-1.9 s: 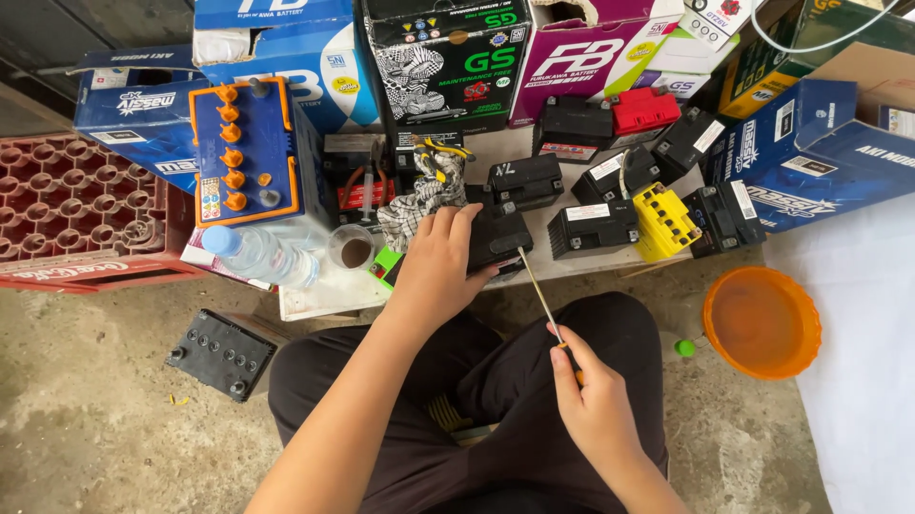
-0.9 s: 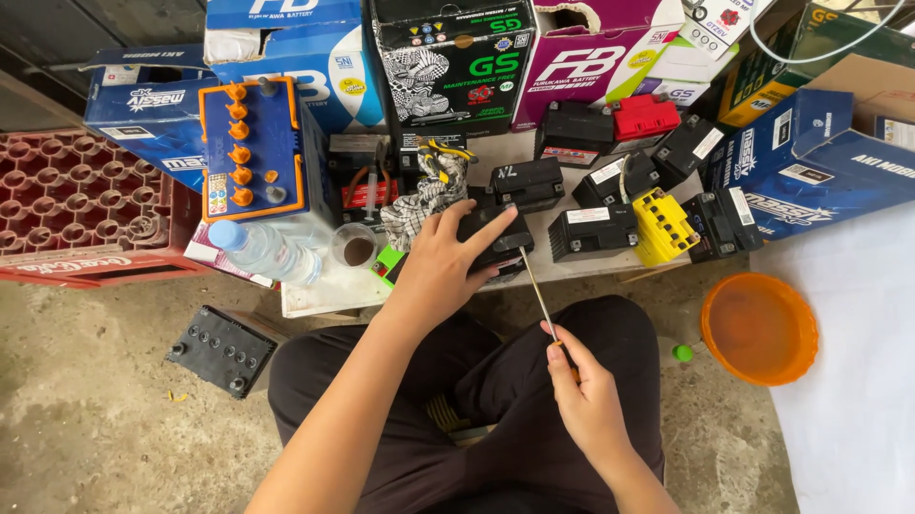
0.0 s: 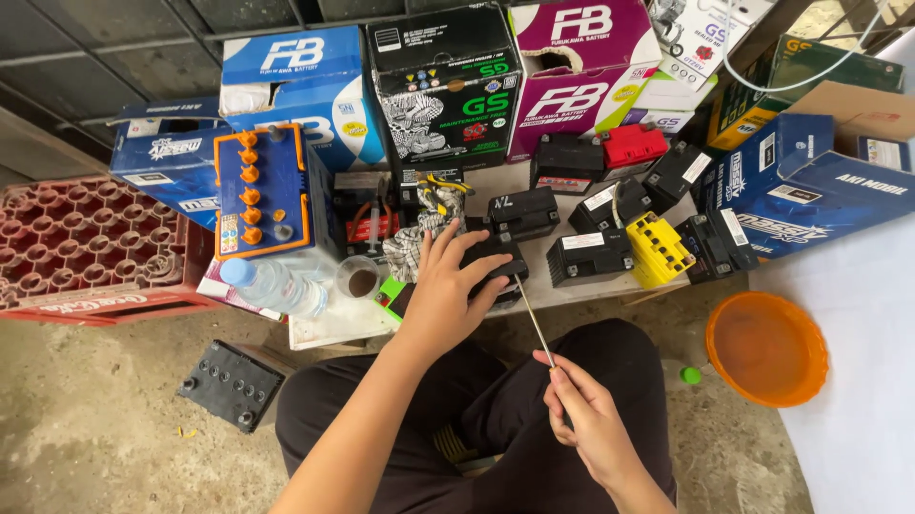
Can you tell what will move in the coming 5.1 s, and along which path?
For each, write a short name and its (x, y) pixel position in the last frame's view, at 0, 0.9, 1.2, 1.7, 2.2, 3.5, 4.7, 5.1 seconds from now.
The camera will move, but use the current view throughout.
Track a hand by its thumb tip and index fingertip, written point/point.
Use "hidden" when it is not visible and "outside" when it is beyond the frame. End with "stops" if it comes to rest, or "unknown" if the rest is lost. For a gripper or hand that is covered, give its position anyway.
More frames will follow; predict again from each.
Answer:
screwdriver with black and orange handle: (548, 351) (540, 346) (537, 339) (631, 300) (622, 263) (534, 362) (521, 346) (515, 344)
black battery cap strip: (503, 268) (503, 264) (501, 252) (572, 281) (583, 284) (586, 246) stops
left hand: (503, 283)/(507, 260) (500, 277)/(500, 259) (492, 262)/(493, 247) (558, 298)/(570, 267) (577, 296)/(578, 271) (471, 308)/(445, 242) stops
right hand: (557, 375)/(535, 355) (547, 370)/(528, 350) (544, 362)/(524, 349) (586, 340)/(608, 297) (589, 300)/(596, 279) (543, 400)/(542, 363) (546, 391)/(531, 356) (535, 389)/(521, 352)

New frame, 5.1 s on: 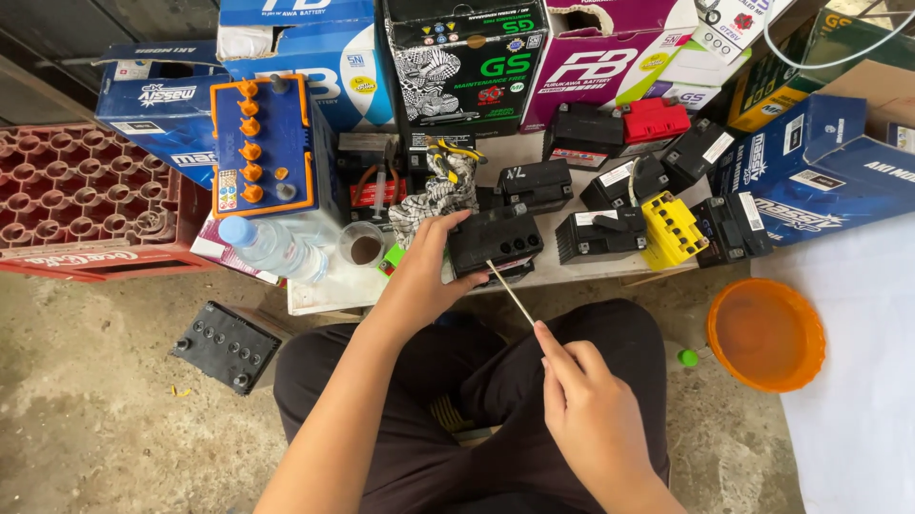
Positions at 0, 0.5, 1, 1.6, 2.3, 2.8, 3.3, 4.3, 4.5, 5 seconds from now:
screwdriver with black and orange handle: (533, 321) (518, 325) (521, 320) (523, 320) (513, 327) (515, 324) (518, 323) (533, 324) (526, 320) (520, 327)
left hand: (482, 280)/(466, 213) (483, 279)/(467, 213) (484, 277)/(465, 212) (483, 278)/(466, 213) (482, 276)/(466, 212) (482, 273)/(464, 206) (492, 255)/(497, 235) (478, 277)/(467, 212) stops
right hand: (551, 368)/(539, 329) (519, 369)/(520, 328) (529, 366)/(524, 323) (530, 367)/(526, 322) (507, 370)/(513, 323) (509, 361)/(512, 316) (516, 348)/(513, 305) (545, 371)/(533, 326) (543, 365)/(530, 321) (525, 371)/(519, 327)

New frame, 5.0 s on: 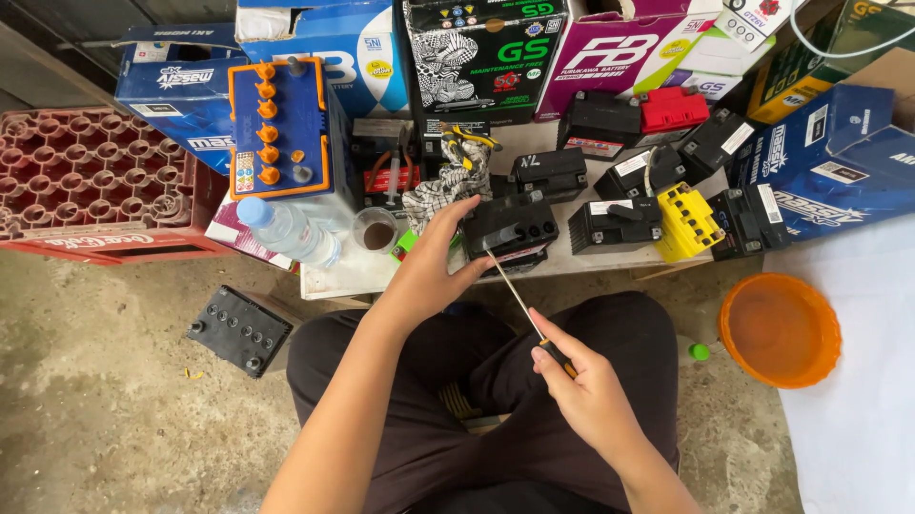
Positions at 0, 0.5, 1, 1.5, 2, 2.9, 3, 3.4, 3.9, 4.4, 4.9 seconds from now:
screwdriver with black and orange handle: (532, 317) (529, 319) (530, 323) (533, 324) (563, 314) (645, 226) (631, 224) (605, 210) (653, 199) (641, 203) (641, 205)
black battery cap strip: (496, 237) (493, 240) (493, 240) (472, 231) (450, 222) (608, 239) (608, 233) (600, 222) stops
left hand: (488, 265)/(477, 200) (491, 267)/(502, 226) (491, 264)/(493, 230) (503, 245)/(506, 233) (477, 209)/(480, 190) (595, 264)/(589, 224) (583, 270)/(582, 227) (506, 269)/(501, 231) (502, 280)/(435, 203) (496, 266)/(449, 197) (496, 265)/(456, 199)
right hand: (537, 362)/(531, 317) (533, 363)/(528, 318) (539, 355)/(526, 312) (542, 337)/(521, 304) (565, 354)/(556, 328) (621, 252)/(632, 243) (615, 243)/(625, 234) (603, 240)/(619, 223) (658, 234)/(664, 210) (644, 232)/(651, 210) (643, 230)/(648, 211)

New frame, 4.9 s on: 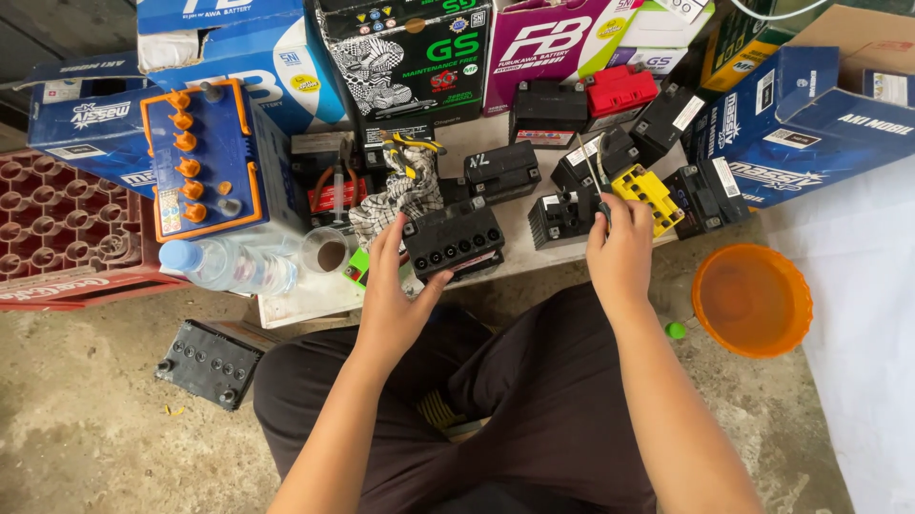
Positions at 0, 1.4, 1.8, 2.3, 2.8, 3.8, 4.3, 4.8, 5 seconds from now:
black motorcycle battery with red and white label: (453, 237) (451, 239) (452, 237) (448, 238) (447, 244) (748, 368) (854, 367) (828, 319) (822, 315)
left hand: (449, 272)/(398, 209) (448, 273)/(393, 209) (448, 272)/(394, 208) (460, 282)/(393, 201) (464, 283)/(410, 221) (717, 425)/(710, 312) (776, 392)/(753, 306) (705, 386)/(716, 352) (702, 381)/(711, 352)
right hand: (600, 216)/(603, 196) (592, 217)/(597, 199) (590, 218)/(596, 200) (562, 252)/(574, 226) (496, 322)/(502, 295) (714, 412)/(717, 322) (859, 386)/(867, 371) (791, 322)/(859, 312) (787, 315)/(860, 292)

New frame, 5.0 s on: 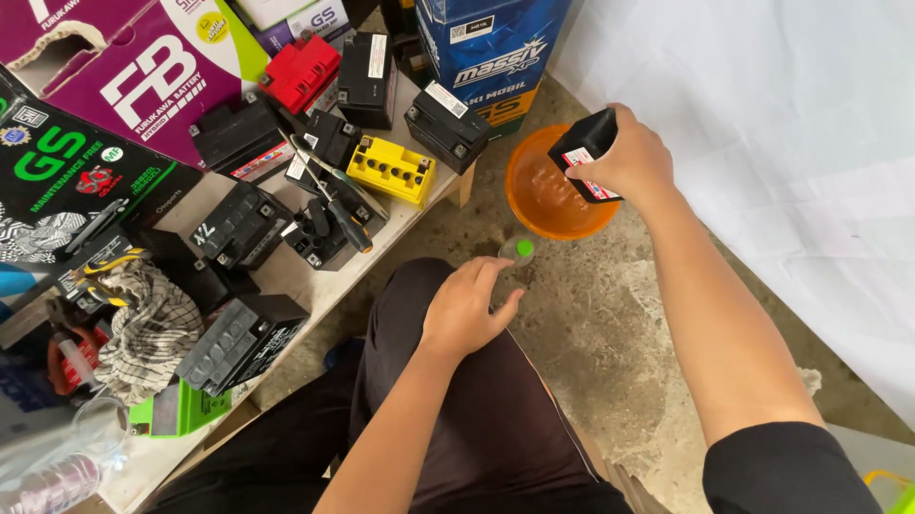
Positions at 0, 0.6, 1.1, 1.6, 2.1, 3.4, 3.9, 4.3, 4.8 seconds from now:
black motorcycle battery with red and white label: (592, 156) (590, 152) (590, 152) (589, 154) (587, 159) (593, 146) (602, 151) (620, 134) (625, 134)
right hand: (567, 175)/(612, 113) (566, 174)/(611, 109) (571, 175)/(610, 107) (569, 177)/(607, 110) (568, 180)/(609, 129) (570, 165)/(621, 116) (572, 165)/(630, 111) (588, 139)/(651, 105) (591, 136)/(661, 100)

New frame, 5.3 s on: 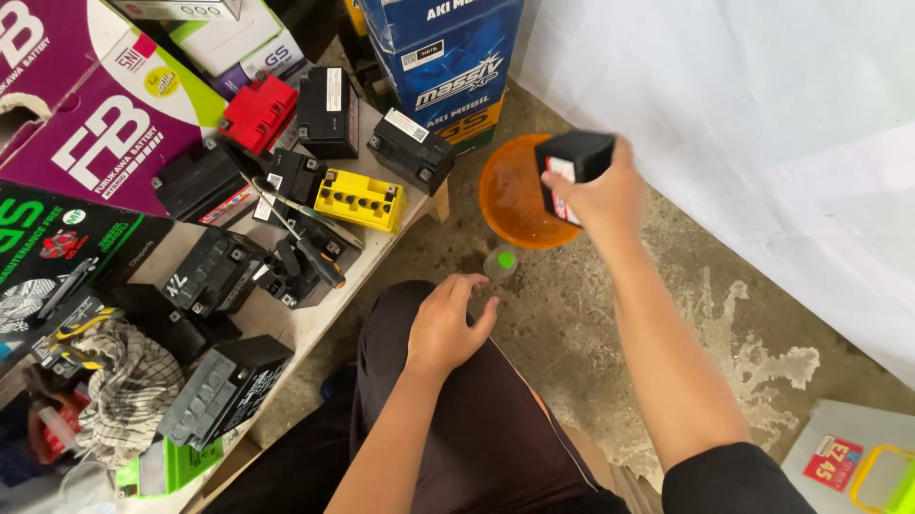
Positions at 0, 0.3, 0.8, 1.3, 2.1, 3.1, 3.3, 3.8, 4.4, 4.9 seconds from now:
black motorcycle battery with red and white label: (576, 173) (580, 168) (642, 118) (589, 171) (608, 148) (585, 163) (567, 194) (574, 177) (611, 148) (587, 191)
right hand: (543, 176)/(603, 140) (547, 172)/(610, 138) (605, 130)/(697, 83) (556, 167)/(615, 141) (572, 146)/(642, 107) (558, 161)/(617, 126) (537, 197)/(591, 164) (544, 177)/(603, 141) (571, 142)/(655, 105) (556, 184)/(622, 153)

